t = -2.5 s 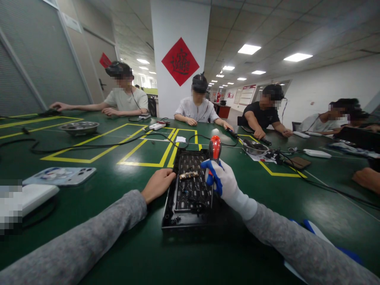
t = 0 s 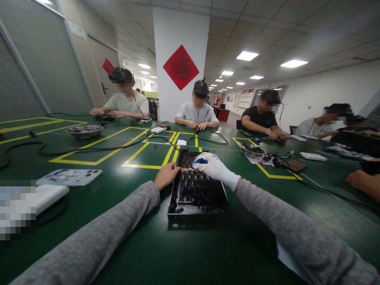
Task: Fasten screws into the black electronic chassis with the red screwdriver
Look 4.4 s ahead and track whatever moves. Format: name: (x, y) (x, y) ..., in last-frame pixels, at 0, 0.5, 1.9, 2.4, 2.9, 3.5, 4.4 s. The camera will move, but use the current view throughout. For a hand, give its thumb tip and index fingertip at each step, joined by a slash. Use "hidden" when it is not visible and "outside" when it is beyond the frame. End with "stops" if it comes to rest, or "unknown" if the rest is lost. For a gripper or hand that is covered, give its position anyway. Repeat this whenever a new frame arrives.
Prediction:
small circuit board with metal ports: (189, 169) (188, 208) stops
right hand: (196, 166)/(195, 167) (197, 200)/(197, 200) (192, 208)/(194, 204) stops

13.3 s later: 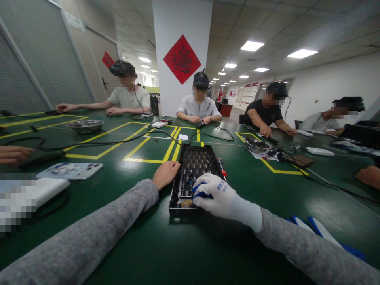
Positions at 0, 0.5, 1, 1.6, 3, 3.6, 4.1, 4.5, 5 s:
left hand: (179, 164)/(176, 173) (179, 164)/(175, 173) (179, 164)/(175, 173) (178, 164)/(175, 172) (186, 168)/(184, 171) (189, 169)/(187, 173) (186, 168)/(186, 170) (187, 170)/(187, 171) (180, 162)/(174, 171)
right hand: (197, 200)/(196, 201) (196, 201)/(196, 200) (196, 201)/(196, 200) (196, 202)/(197, 201) (195, 166)/(194, 166) (193, 172)/(196, 169) (194, 165)/(193, 165) (192, 168)/(193, 169) (191, 194)/(190, 194)

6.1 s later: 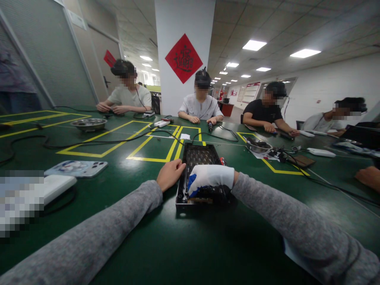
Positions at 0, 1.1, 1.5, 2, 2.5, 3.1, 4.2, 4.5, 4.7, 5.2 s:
red and black screwdriver: (223, 162) (230, 158) (208, 150) (213, 153) (214, 149) (210, 148) stops
left hand: (185, 165)/(179, 172) (185, 176)/(192, 189) (189, 177)/(190, 193) (189, 176)/(191, 194) (192, 170)/(200, 171) (195, 182)/(197, 183) (195, 182)/(196, 187) (195, 184)/(195, 190) (195, 184)/(195, 185) (195, 182)/(196, 189)
right hand: (193, 192)/(190, 194) (225, 154)/(229, 161) (208, 152)/(201, 152) (213, 157)/(204, 156) (214, 151)/(206, 149) (209, 155)/(202, 154) stops

